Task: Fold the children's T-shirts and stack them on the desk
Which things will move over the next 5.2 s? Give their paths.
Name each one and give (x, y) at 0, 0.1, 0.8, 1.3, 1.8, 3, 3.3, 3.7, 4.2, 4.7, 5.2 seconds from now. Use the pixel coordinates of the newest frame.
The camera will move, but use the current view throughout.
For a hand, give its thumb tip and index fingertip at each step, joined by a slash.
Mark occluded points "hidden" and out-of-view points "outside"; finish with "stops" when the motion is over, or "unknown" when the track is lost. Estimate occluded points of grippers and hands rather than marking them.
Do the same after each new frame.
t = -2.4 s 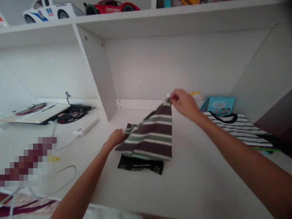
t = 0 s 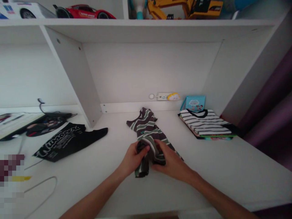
green and brown striped T-shirt: (150, 137) (148, 137) (146, 133) (151, 141) (151, 141) (156, 102) (163, 123) (165, 120) (166, 160) (150, 156) (148, 153)
left hand: (150, 147)/(150, 145) (150, 146)/(151, 146) (112, 136)/(113, 133) (123, 150)/(125, 148) (123, 150)/(125, 148) (81, 71)/(82, 74) (108, 85)/(109, 88) (180, 159)/(181, 152) (153, 142)/(155, 137) unknown
right hand: (157, 161)/(155, 139) (161, 153)/(156, 142) (193, 132)/(188, 128) (188, 154)/(180, 147) (187, 154)/(180, 147) unknown

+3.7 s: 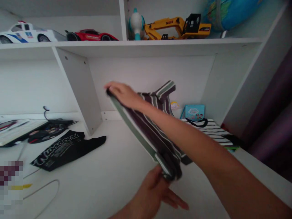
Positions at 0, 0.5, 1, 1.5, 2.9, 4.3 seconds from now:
green and brown striped T-shirt: (155, 134) (162, 174) (148, 168) (145, 165) stops
left hand: (173, 175)/(175, 166) (150, 154)/(153, 148) unknown
right hand: (111, 84)/(103, 87) (178, 139)/(173, 140) (183, 146)/(180, 143) (152, 142)/(155, 134) (155, 178)/(156, 157) (134, 135)/(138, 129)

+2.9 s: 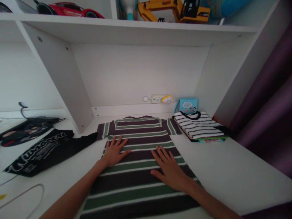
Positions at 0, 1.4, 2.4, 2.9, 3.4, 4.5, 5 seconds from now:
green and brown striped T-shirt: (141, 159) (141, 159) (141, 159) (141, 159) (143, 160) (150, 157) (152, 154)
right hand: (152, 173)/(152, 152) (129, 131)/(132, 124) unknown

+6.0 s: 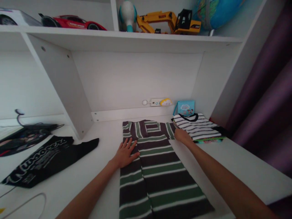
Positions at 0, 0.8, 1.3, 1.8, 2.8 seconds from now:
green and brown striped T-shirt: (153, 161) (144, 162) (146, 165) (143, 167) (142, 161)
right hand: (177, 135)/(176, 134) (137, 128)/(137, 127) (175, 170)/(175, 166) (168, 215)/(156, 206) (165, 181)/(160, 184)

